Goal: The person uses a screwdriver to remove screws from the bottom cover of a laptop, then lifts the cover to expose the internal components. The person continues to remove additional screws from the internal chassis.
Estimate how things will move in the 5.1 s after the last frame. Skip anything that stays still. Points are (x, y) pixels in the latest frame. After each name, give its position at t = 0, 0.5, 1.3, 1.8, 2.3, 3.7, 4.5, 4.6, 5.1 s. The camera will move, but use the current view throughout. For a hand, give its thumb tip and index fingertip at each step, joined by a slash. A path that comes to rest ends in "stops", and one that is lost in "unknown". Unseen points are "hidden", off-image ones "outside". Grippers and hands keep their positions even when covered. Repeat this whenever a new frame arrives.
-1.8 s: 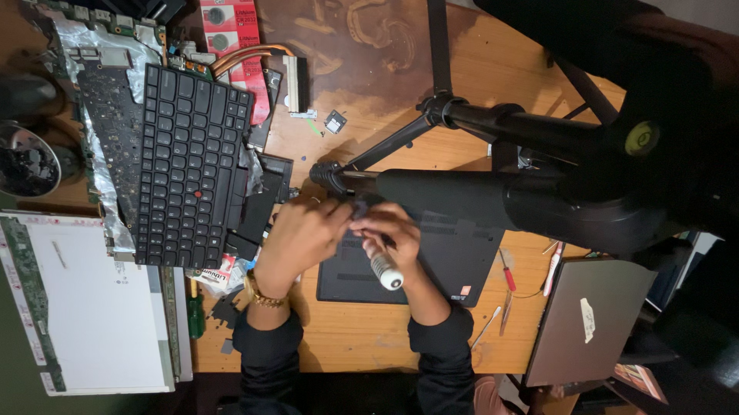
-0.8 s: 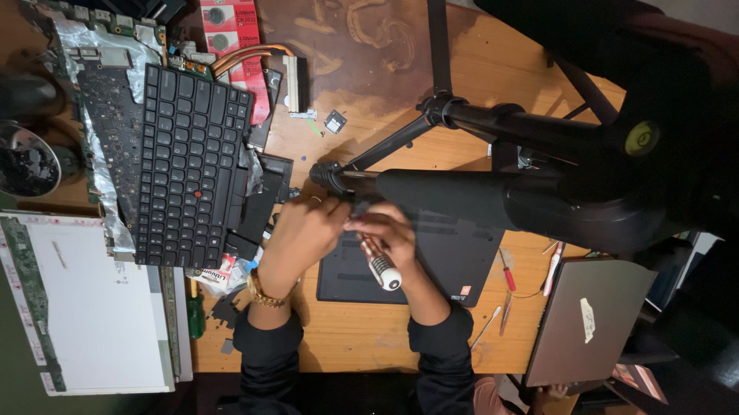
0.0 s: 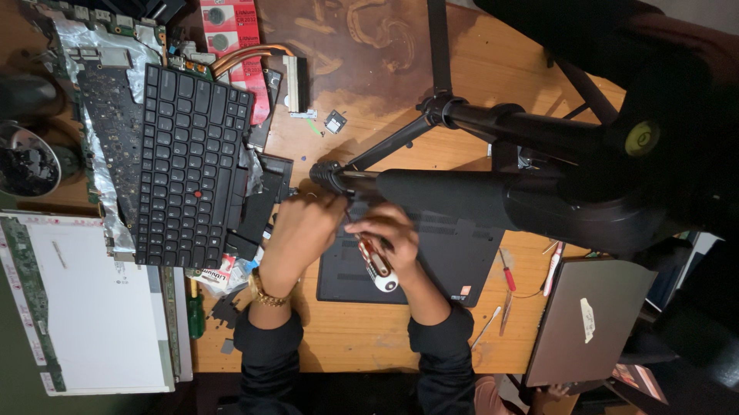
white-capped screwdriver: (376, 265) (370, 277) (474, 390) (552, 260) hidden hidden hidden hidden hidden
left hand: (332, 212)/(339, 203) (340, 219)/(340, 207) (355, 225)/(335, 220) (414, 234)/(402, 232) (425, 229)/(415, 204) (428, 243)/(419, 212) (430, 236)/(419, 215) (431, 236)/(419, 214) (458, 226)/(444, 209)
right hand: (349, 237)/(358, 225) (350, 246)/(356, 237) (439, 278)/(443, 267) (546, 279)/(552, 277) (487, 245)/(509, 239) (476, 233)/(493, 226) (479, 232)/(498, 224) (482, 232)/(498, 224) (484, 228)/(495, 220)

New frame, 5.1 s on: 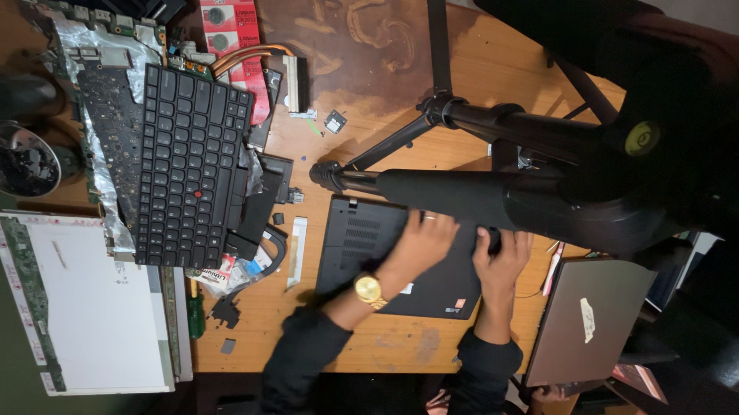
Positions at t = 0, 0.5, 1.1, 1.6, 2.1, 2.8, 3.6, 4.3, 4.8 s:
thin metal pry tool: (482, 332) (482, 332) (482, 332) (483, 340) (485, 301) (489, 230) (485, 231) (477, 228) (473, 227)
left hand: (457, 226)/(444, 209) (471, 228)/(460, 215) (470, 227)/(463, 212) (467, 229)/(456, 225) (466, 243)/(458, 234) (466, 243)/(456, 237) (463, 241)/(446, 230) (441, 227)/(440, 222) (438, 222)/(427, 221)
right hand: (483, 228)/(495, 220) (482, 226)/(493, 221) (502, 339)/(509, 344) (493, 344)/(491, 337) (548, 227)/(537, 233) (499, 213)/(503, 210) (496, 224)/(499, 224) (486, 221)/(485, 219) (479, 226)/(483, 228)

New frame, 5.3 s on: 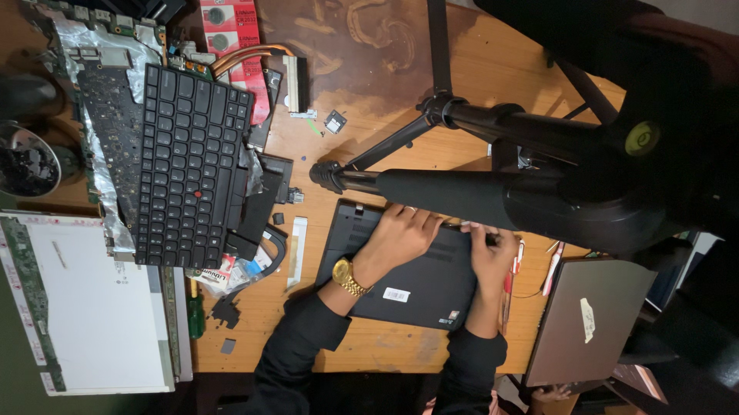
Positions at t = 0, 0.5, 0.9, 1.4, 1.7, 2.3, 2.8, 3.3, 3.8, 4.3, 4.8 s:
left hand: (433, 221)/(429, 214) (431, 223)/(430, 214) (433, 223)/(432, 216) (416, 224)/(406, 218) (407, 229)/(397, 218) (407, 229)/(398, 216) (403, 228)/(399, 216) (382, 216)/(376, 208) (382, 216)/(373, 210) (376, 214)/(374, 208) (368, 213)/(363, 210)
right hand: (477, 221)/(474, 220) (469, 221)/(462, 219) (464, 220)/(463, 219) (464, 218)/(460, 214) (465, 218)/(461, 214) (444, 213)/(439, 213) (419, 207)/(421, 201) (412, 207)/(417, 202) (407, 206)/(411, 204) (391, 203)/(396, 200) (388, 205)/(394, 200)

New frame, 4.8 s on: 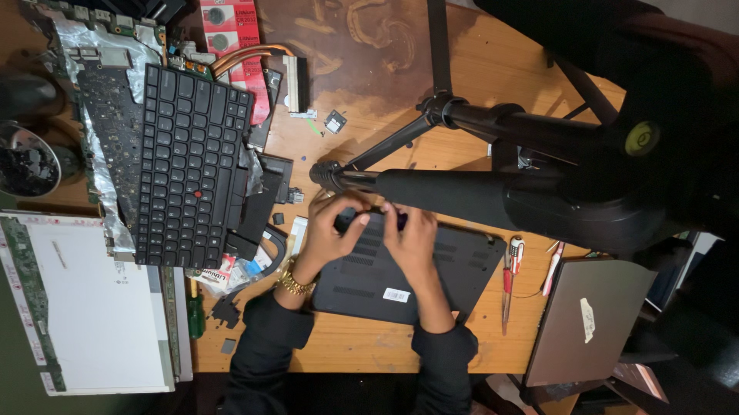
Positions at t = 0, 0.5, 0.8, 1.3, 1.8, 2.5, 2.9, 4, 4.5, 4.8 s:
thin metal pry tool: hidden hidden hidden hidden hidden (400, 302) (369, 296) (362, 316) (385, 301) (491, 314)
left hand: (368, 213)/(363, 210) (361, 226)/(355, 204) (365, 224)/(357, 203) (368, 226)/(364, 206) (341, 218)/(352, 202) (364, 223)/(355, 206) (365, 224)/(357, 204) (355, 229)/(353, 207) (358, 222)/(357, 204) (367, 223)/(366, 205)
right hand: (388, 205)/(394, 200) (373, 202)/(381, 191) (374, 202)/(379, 192) (384, 205)/(387, 190) (388, 202)/(392, 195) (411, 280)/(415, 280) (354, 286)/(358, 281) (353, 293)/(355, 293) (404, 304)/(404, 294) (487, 317)/(484, 309)

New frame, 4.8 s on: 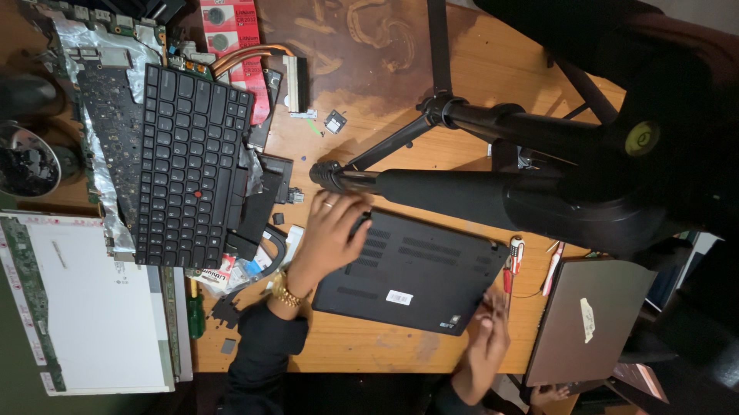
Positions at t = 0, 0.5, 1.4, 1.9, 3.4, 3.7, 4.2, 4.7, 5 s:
thin metal pry tool: (491, 314) (504, 337) (490, 383) (468, 343) hidden (352, 302) (360, 315) (353, 329) (352, 357)
left hand: (367, 223)/(366, 206) (451, 271)/(440, 230) (477, 255)/(464, 235) (477, 238)/(460, 244) (338, 319)/(322, 290) (340, 317)/(321, 292) (335, 316)/(315, 287) (331, 310)/(318, 282) (329, 309)/(317, 283)
right hand: (487, 317)/(484, 309) (509, 347)/(498, 346) (459, 356)/(467, 353) (448, 338)/(461, 340) (423, 346)/(448, 330) (350, 317)/(361, 307) (355, 312)/(368, 315) (348, 336)/(348, 330) (339, 347)/(339, 335)

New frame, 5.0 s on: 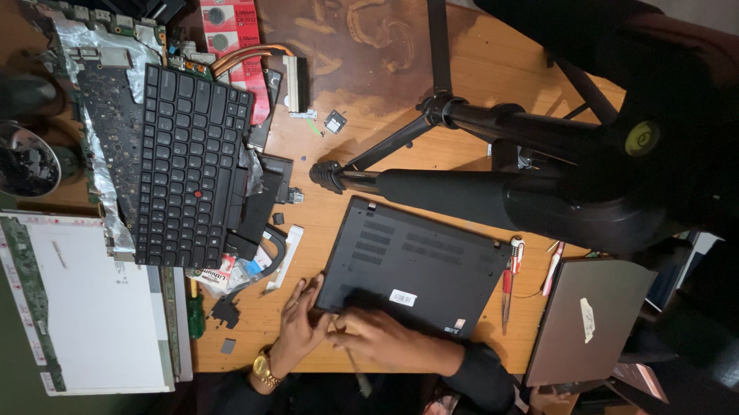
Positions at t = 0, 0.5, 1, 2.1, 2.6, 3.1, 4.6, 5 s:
white-capped screwdriver: (516, 254) (516, 254) (516, 254) (516, 254) (516, 254) (516, 254) (369, 384) (341, 390)
thin metal pry tool: (351, 357) (341, 340) (326, 355) (317, 355) (412, 330) (491, 310) stops
right hand: (338, 348)/(338, 336) (332, 334)/(329, 328) (330, 336)/(322, 328) (322, 343)/(320, 338) (428, 342)/(436, 338) (506, 310)/(510, 312) (344, 344)/(343, 335) (329, 339)/(329, 333)

